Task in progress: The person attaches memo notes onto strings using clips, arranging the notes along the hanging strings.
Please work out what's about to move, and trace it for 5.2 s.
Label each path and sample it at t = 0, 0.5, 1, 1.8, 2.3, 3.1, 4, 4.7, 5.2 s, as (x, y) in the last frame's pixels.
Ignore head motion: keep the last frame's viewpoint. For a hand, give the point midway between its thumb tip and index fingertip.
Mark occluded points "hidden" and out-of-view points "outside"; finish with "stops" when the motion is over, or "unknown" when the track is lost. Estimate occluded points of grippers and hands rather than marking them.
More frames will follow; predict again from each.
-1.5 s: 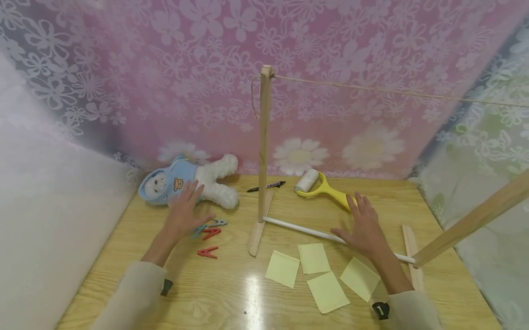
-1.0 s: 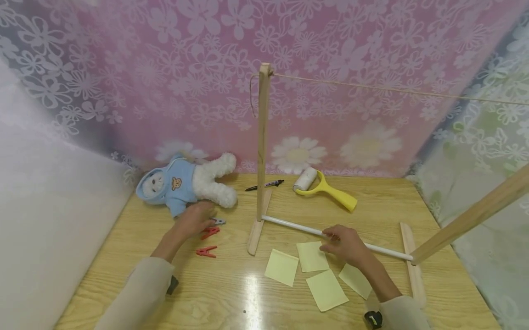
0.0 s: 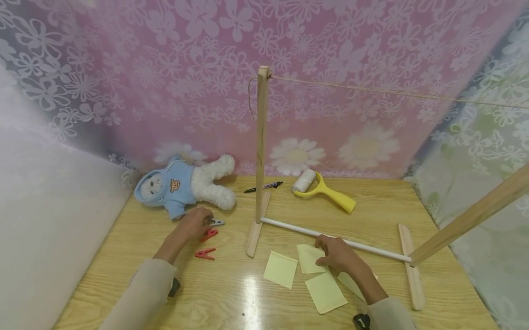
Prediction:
gray clip: (217, 222) (216, 222) (212, 211) (217, 180) (228, 126) (281, 70) (295, 82) (295, 85) (297, 86)
yellow memo note: (312, 258) (309, 260) (311, 251) (310, 218) (305, 182) (295, 139) (298, 112) stops
left hand: (219, 223) (218, 222) (220, 210) (228, 170) (238, 126) (292, 64) (310, 64) (308, 72) (310, 69)
right hand: (321, 254) (320, 253) (328, 255) (324, 226) (316, 193) (304, 155) (307, 129) (304, 131) (303, 133)

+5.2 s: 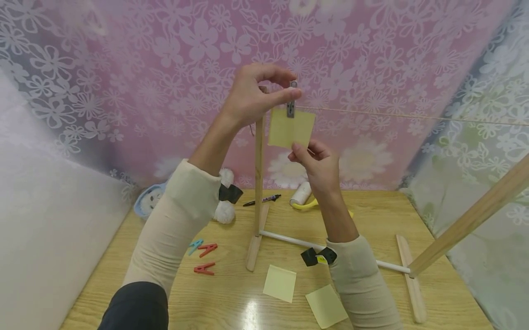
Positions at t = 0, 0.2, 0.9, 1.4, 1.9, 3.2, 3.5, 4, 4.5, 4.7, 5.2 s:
red clip: (208, 249) (208, 249) (208, 249) (208, 249) (208, 249) (214, 244) (216, 242) (214, 242) (215, 238) (219, 235) (230, 214)
yellow memo note: (279, 283) (279, 283) (279, 283) (279, 283) (279, 283) (277, 285) (272, 285) (277, 287) (285, 280) (293, 266) (308, 238)
left hand: (303, 88) (303, 90) (275, 88) (235, 159) (224, 221) (217, 247) (220, 244) (218, 243) (223, 233) (228, 229) (237, 209)
right hand: (299, 145) (298, 146) (308, 160) (317, 211) (299, 257) (295, 277) (291, 279) (293, 282) (302, 276) (309, 266) (325, 236)

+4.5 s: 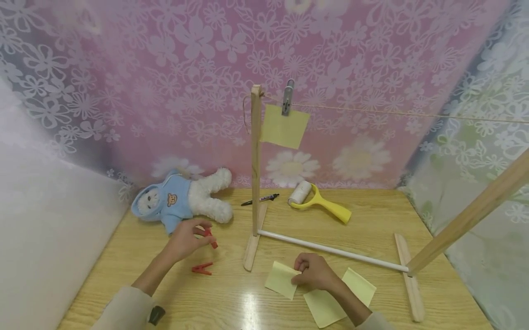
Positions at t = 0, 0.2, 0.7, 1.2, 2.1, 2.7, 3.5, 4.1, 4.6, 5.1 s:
red clip: (211, 238) (214, 235) (224, 213) (263, 173) (328, 107) (333, 100) (334, 108) stops
yellow memo note: (282, 280) (290, 266) (304, 237) (314, 198) (328, 156) (333, 139) (334, 137) (332, 137) stops
left hand: (221, 233) (225, 228) (234, 208) (272, 177) (337, 99) (344, 89) (347, 98) (348, 95) (349, 95) (336, 92)
right hand: (300, 276) (306, 265) (323, 235) (335, 208) (346, 168) (346, 150) (347, 147) (346, 148) (345, 151) (344, 156)

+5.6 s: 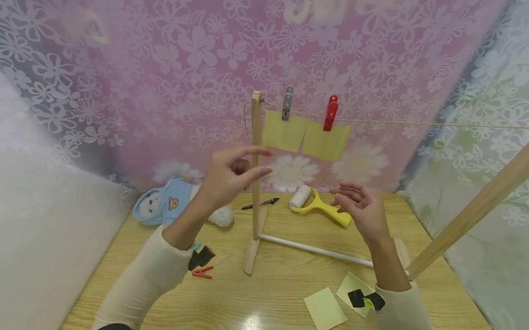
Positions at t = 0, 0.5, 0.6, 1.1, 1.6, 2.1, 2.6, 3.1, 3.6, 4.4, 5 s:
red clip: (203, 272) (203, 272) (203, 272) (203, 270) (203, 272) (205, 271) (206, 268) (221, 250) (251, 222) (324, 169) (369, 126)
yellow memo note: (325, 309) (325, 309) (325, 309) (324, 309) (324, 312) (322, 314) (321, 310) (315, 281) (332, 235) (356, 187) (374, 160)
left hand: (276, 162) (228, 220) (225, 233) (216, 274) (217, 274) (218, 274) (220, 270) (233, 253) (262, 222) (331, 172) (376, 127)
right hand: (343, 191) (324, 256) (322, 267) (323, 294) (322, 298) (323, 302) (320, 298) (326, 276) (344, 242) (367, 196) (379, 170)

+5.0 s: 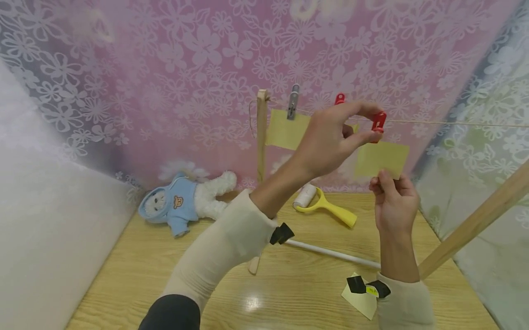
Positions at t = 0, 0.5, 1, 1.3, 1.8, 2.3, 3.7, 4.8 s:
red clip: (378, 126) (386, 110) (386, 112) (385, 118) stops
yellow memo note: (382, 159) (383, 146) (384, 145) (386, 148) (385, 148) (384, 150) (378, 150) (378, 150)
left hand: (385, 126) (395, 106) (395, 106) (395, 112) (394, 111) (393, 108) (228, 216) (199, 252)
right hand: (387, 170) (387, 159) (387, 157) (388, 158) (386, 160) (386, 163) (360, 242) (368, 287)

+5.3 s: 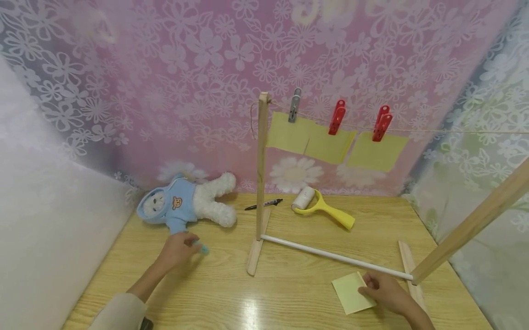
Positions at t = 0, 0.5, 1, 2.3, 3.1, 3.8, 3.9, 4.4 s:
light blue clip: (201, 247) (215, 233) (250, 212) (393, 147) (435, 125) (437, 137) (437, 138) (437, 130)
yellow memo note: (353, 292) (351, 264) (362, 235) (428, 173) (430, 161) (435, 159) (435, 160) (435, 165)
left hand: (206, 242) (225, 226) (257, 203) (405, 152) (453, 113) (453, 124) (453, 126) (452, 121)
right hand: (366, 287) (367, 262) (377, 241) (437, 181) (435, 170) stops

